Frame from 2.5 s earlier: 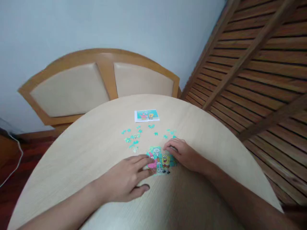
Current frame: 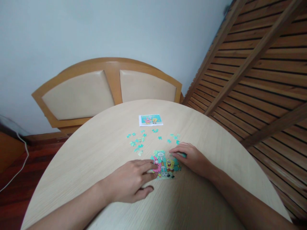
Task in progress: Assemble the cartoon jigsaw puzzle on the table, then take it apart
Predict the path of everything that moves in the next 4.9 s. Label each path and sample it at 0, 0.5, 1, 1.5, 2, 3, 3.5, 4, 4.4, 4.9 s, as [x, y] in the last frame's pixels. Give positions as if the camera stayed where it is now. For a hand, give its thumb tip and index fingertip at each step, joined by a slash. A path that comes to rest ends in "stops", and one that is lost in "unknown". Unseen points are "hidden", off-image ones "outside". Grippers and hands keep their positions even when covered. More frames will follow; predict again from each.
pale green patterned jigsaw piece: [140, 154] [140, 154] [140, 154] [140, 154] [140, 154] [152, 156] stops
left hand: [153, 190]/[162, 177] [152, 188]/[161, 178] [151, 189]/[160, 179] [152, 189]/[160, 178] [153, 185]/[160, 178] [152, 158]/[153, 160] [148, 152]/[150, 153] [147, 152]/[151, 151] [148, 152]/[151, 151] [148, 153]/[151, 153]
right hand: [172, 153]/[170, 154] [172, 152]/[171, 153] [167, 153]/[165, 155] [168, 155]/[166, 154] [170, 155]/[165, 151] [162, 165]/[159, 154] [161, 182]/[157, 157] stops

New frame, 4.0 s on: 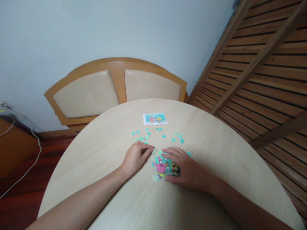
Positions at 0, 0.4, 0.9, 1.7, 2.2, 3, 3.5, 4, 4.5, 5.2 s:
pale green patterned jigsaw piece: [155, 151] [156, 152] [155, 152] [153, 151] [154, 152] [152, 157] [149, 165] [149, 168] [149, 171] [148, 173]
left hand: [152, 149]/[155, 149] [152, 150]/[155, 149] [152, 150]/[155, 151] [150, 151]/[154, 151] [151, 151]/[154, 151] [150, 155]/[154, 156] [148, 157]/[151, 161] [149, 170]/[150, 168] [149, 168]/[150, 170] [146, 174]/[150, 174]
right hand: [166, 180]/[160, 156] [165, 180]/[161, 156] [166, 180]/[160, 157] [166, 181]/[162, 157] [166, 180]/[161, 157] [166, 182]/[161, 157] [167, 182]/[161, 160] [167, 182]/[161, 160] [167, 182]/[160, 160] [178, 189]/[165, 157]

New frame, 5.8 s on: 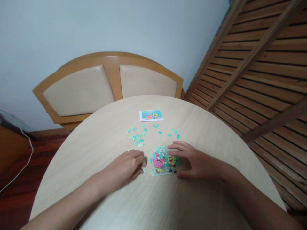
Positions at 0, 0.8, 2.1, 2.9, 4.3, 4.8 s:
pale green patterned jigsaw piece: [144, 169] [143, 169] [182, 150] [180, 158] [173, 163] [175, 162]
left hand: [141, 168]/[143, 170] [137, 171]/[139, 163] [160, 212]/[169, 173] [159, 197]/[164, 173] [158, 204]/[167, 173] [158, 205]/[165, 172]
right hand: [178, 178]/[166, 153] [146, 175]/[146, 165] [182, 149]/[181, 149] [180, 158]/[179, 161] [174, 164]/[173, 166] [176, 163]/[178, 165]

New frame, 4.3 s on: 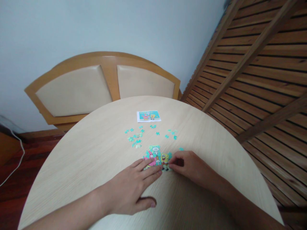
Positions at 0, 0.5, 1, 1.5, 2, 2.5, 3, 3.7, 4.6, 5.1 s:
green jigsaw piece with dark spots: hidden hidden hidden hidden hidden [129, 138] [130, 139] [128, 139] [141, 146] [146, 148]
left hand: [155, 206]/[165, 174] [155, 207]/[162, 174] [154, 203]/[162, 171] [137, 150]/[140, 143] [131, 143]/[133, 141] [126, 140]/[130, 139] [129, 139]/[129, 138] [127, 140]/[125, 141] [139, 145]/[143, 145] [143, 147]/[146, 148]
right hand: [171, 165]/[170, 167] [173, 164]/[175, 165] [172, 159]/[173, 162] [179, 144]/[176, 140] [184, 140]/[182, 140] [184, 144]/[184, 145] [183, 142]/[181, 142] [183, 142]/[181, 142] [162, 163]/[160, 148] [162, 177]/[155, 157]

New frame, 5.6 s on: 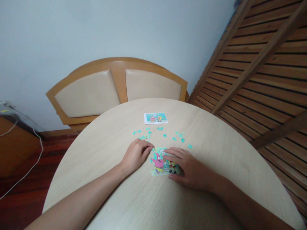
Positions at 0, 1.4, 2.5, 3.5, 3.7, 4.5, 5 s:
left hand: [151, 148]/[154, 149] [152, 150]/[155, 152] [145, 148]/[148, 141] [151, 150]/[154, 140] [152, 149]/[155, 142] [151, 140]/[152, 140] [152, 142]/[153, 140]
right hand: [170, 178]/[162, 158] [162, 181]/[158, 162] [161, 178]/[157, 157] [161, 181]/[155, 157] [163, 181]/[157, 158] [164, 171]/[162, 153] [168, 166]/[166, 150]

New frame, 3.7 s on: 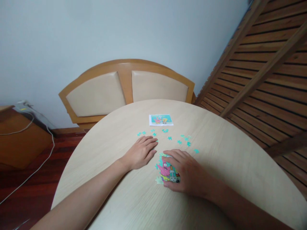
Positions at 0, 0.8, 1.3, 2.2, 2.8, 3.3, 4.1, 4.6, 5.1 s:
light turquoise jigsaw piece: hidden [158, 138] [159, 143] [160, 155] [160, 156] [159, 154] [155, 154] [157, 155] [159, 156]
left hand: [156, 152]/[160, 144] [155, 142]/[156, 142] [157, 144]/[158, 142] [157, 154]/[159, 158] [158, 154]/[159, 158] [156, 152]/[160, 155] [156, 155]/[158, 156] [157, 156]/[157, 155] [159, 155]/[159, 158]
right hand: [167, 185]/[162, 161] [169, 175]/[167, 156] [172, 171]/[171, 153] [170, 182]/[163, 158] stops

